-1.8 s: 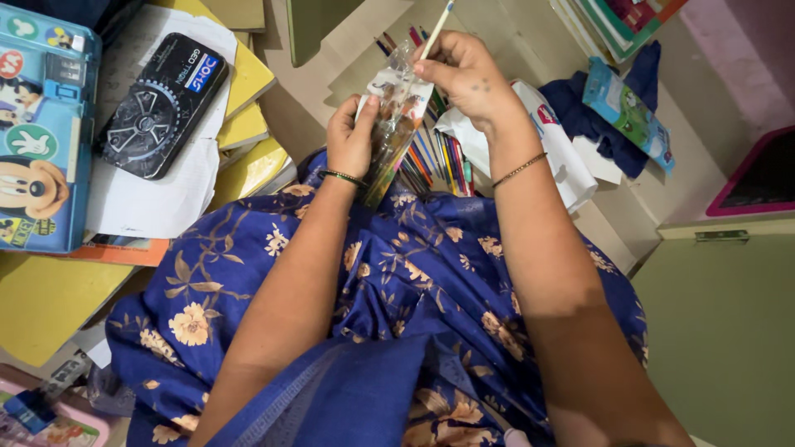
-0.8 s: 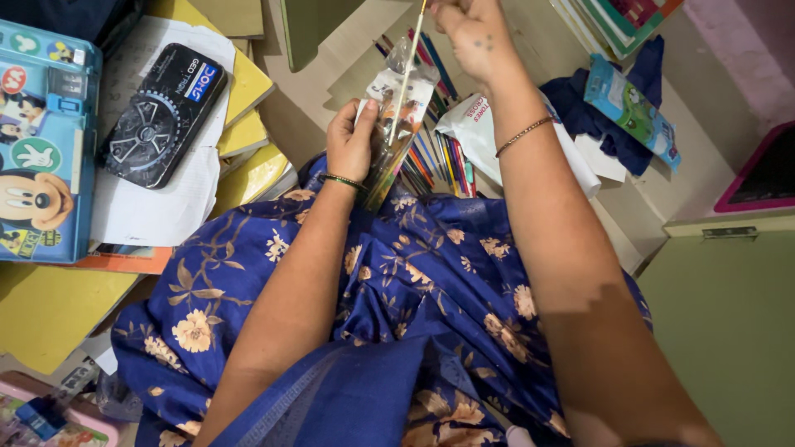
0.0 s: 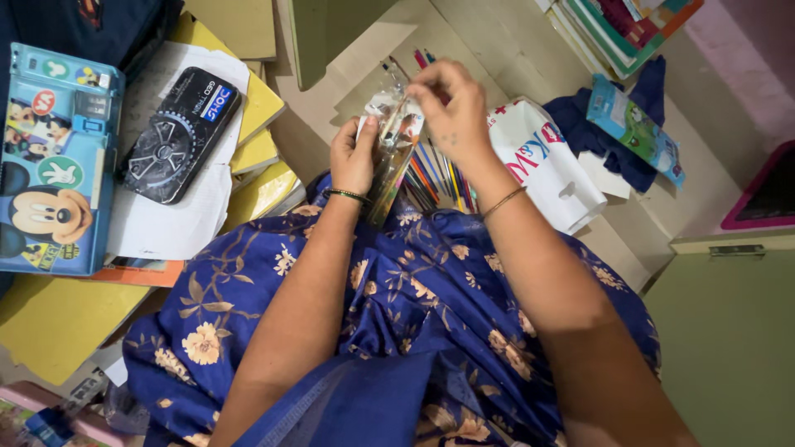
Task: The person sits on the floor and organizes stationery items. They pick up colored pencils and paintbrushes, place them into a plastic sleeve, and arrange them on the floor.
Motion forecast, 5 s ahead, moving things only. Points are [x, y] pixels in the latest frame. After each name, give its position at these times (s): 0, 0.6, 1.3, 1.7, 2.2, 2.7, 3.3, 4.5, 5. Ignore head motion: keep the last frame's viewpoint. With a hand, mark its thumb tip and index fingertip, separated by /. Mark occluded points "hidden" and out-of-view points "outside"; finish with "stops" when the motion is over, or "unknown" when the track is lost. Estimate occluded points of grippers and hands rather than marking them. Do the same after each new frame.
blue paintbrush: hidden hidden hidden [477, 126] [447, 59] [426, 77] [393, 128] hidden hidden
right hand: [412, 89]/[416, 84] [437, 158]/[434, 153] [434, 183]/[434, 174] [455, 134]/[452, 131] [433, 79]/[428, 75] [411, 107]/[406, 89] [431, 77]/[419, 69] [442, 182]/[441, 174] [437, 187]/[441, 182]

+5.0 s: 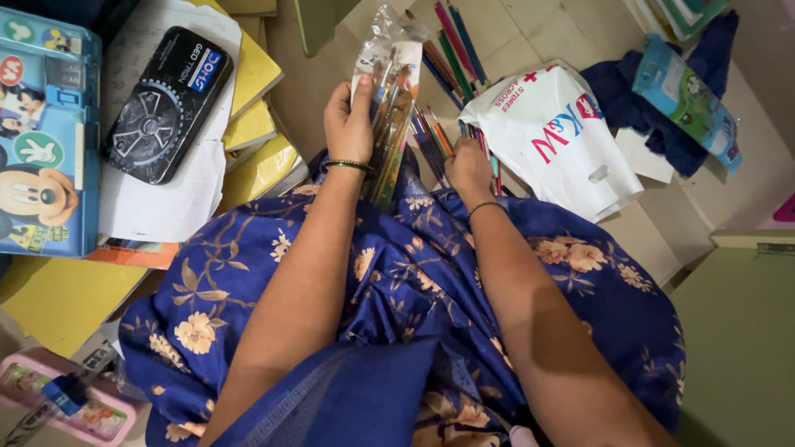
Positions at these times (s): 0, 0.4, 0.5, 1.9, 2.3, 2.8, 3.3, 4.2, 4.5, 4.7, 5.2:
clear plastic brush sleeve: [389, 112] [390, 112] [389, 113] [388, 112] [390, 112] [389, 112] [390, 113] [393, 112] [403, 121] stops
pair of dark green paintbrushes: hidden hidden hidden hidden hidden hidden [484, 108] [530, 75] outside outside [475, 2]
left hand: [364, 78]/[374, 96] [365, 78]/[374, 97] [367, 78]/[374, 97] [365, 80]/[374, 95] [365, 79]/[374, 97] [365, 80]/[374, 98] [367, 79]/[375, 98] [369, 78]/[376, 96] [381, 85]/[385, 104] [386, 88]/[386, 106] [411, 101]/[407, 91]
right hand: [453, 156]/[458, 151] [455, 155]/[460, 143] [456, 153]/[462, 140] [450, 159]/[449, 152] [450, 161]/[450, 153] [447, 163]/[449, 154] [465, 125]/[465, 123] [482, 79]/[481, 85] [466, 12]/[468, 5] [432, 46]/[431, 40] [431, 57]/[431, 50]

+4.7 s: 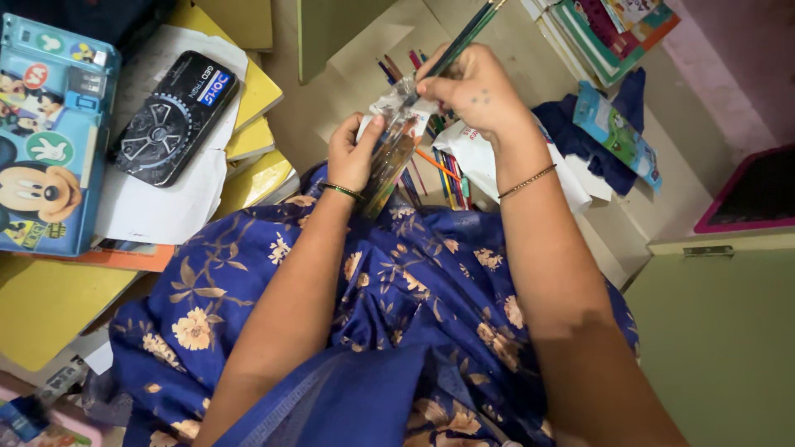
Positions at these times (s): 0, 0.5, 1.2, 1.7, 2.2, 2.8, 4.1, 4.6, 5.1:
pair of dark green paintbrushes: [457, 47] [457, 53] [448, 68] [447, 68] [436, 74] [436, 76] hidden hidden hidden
left hand: [377, 120]/[376, 136] [401, 131]/[396, 124] [399, 130]/[397, 129] [401, 128]/[399, 130] [398, 129]/[399, 129] [381, 121]/[393, 128] [377, 117]/[390, 127] [378, 119]/[392, 125] [379, 189]/[377, 168]
right hand: [421, 86]/[421, 81] [420, 95]/[420, 89] [408, 112]/[405, 108] [487, 21]/[497, 1] [467, 36]/[464, 23] [469, 28]/[471, 31] [434, 118]/[412, 87] [431, 129]/[416, 84] [426, 140]/[417, 113]

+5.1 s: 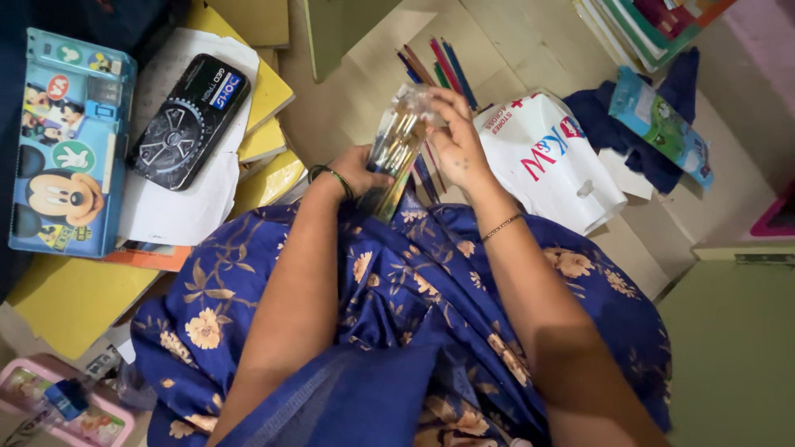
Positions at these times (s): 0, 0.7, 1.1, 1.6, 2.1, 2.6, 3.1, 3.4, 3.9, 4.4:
clear plastic brush sleeve: [395, 149] [343, 104] [357, 113] [366, 115] [335, 121] [329, 131] [334, 125] [346, 117] [367, 122] [384, 119]
left hand: [391, 182]/[389, 161] [365, 113]/[356, 103] [384, 127]/[383, 123] [398, 139]/[393, 127] [383, 134]/[367, 126] [393, 132]/[371, 120] [397, 129]/[379, 115] [411, 134]/[397, 119] [430, 153]/[427, 151] [440, 172]/[438, 171]
right hand: [436, 132]/[426, 104] [453, 149]/[416, 144] [495, 150]/[447, 137] [479, 145]/[434, 140] [483, 144]/[443, 136] [433, 144]/[433, 149] [443, 145]/[434, 144] [433, 146]/[437, 137] [446, 146]/[456, 134] [440, 160]/[451, 149]

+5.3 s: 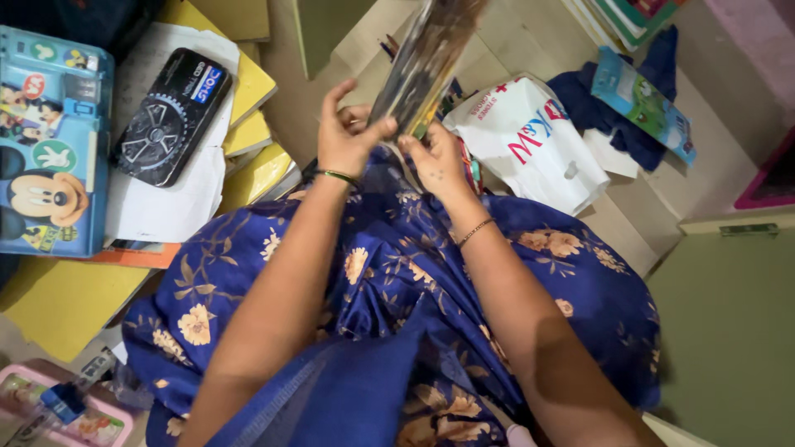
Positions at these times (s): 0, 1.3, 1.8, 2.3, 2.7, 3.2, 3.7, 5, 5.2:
clear plastic brush sleeve: [429, 60] [353, 94] [363, 95] [370, 98] [379, 107] [385, 117] [390, 117] [382, 109] [375, 107]
pair of blue and black paintbrushes: hidden [404, 142] [421, 131] [506, 45] [535, 32] [520, 41] [504, 57] [418, 92] hidden
left hand: [389, 120]/[358, 85] [287, 110]/[318, 107] [290, 109]/[319, 109] [288, 115]/[316, 135] [291, 115]/[318, 133] [297, 110]/[320, 135] [303, 108]/[323, 134] [297, 110]/[319, 135] [294, 110]/[316, 133]
right hand: [405, 138]/[404, 130] [409, 164]/[412, 155] [425, 139]/[429, 136] [502, 54]/[510, 52] [519, 40]/[533, 24] [499, 52]/[511, 43] [491, 64]/[494, 44] [459, 87]/[461, 40] [422, 101]/[437, 44]

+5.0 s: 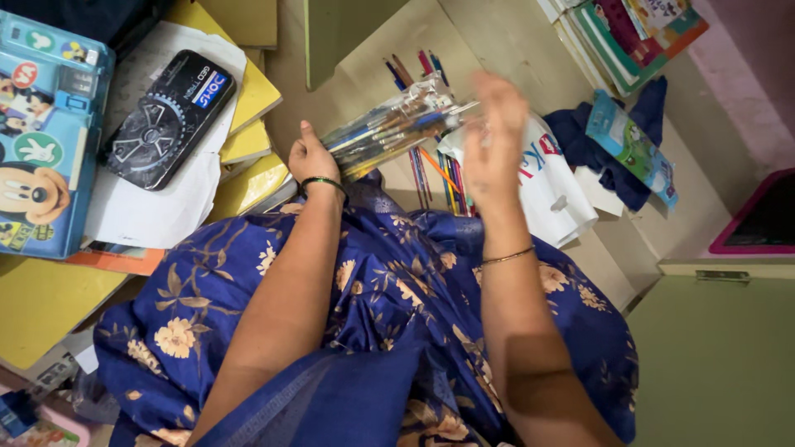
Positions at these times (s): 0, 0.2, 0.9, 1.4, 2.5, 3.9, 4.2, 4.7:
red paintbrush: hidden hidden [418, 169] [459, 146] [479, 113] hidden hidden hidden
red paintbrush: hidden hidden hidden hidden hidden [435, 165] [510, 110] [510, 102]
right hand: [468, 120]/[474, 77] [432, 129]/[450, 79] [420, 191]/[427, 179] [447, 151]/[449, 145] [516, 110]/[552, 91] [432, 168]/[434, 168] [517, 106]/[530, 97] [506, 98]/[579, 84]

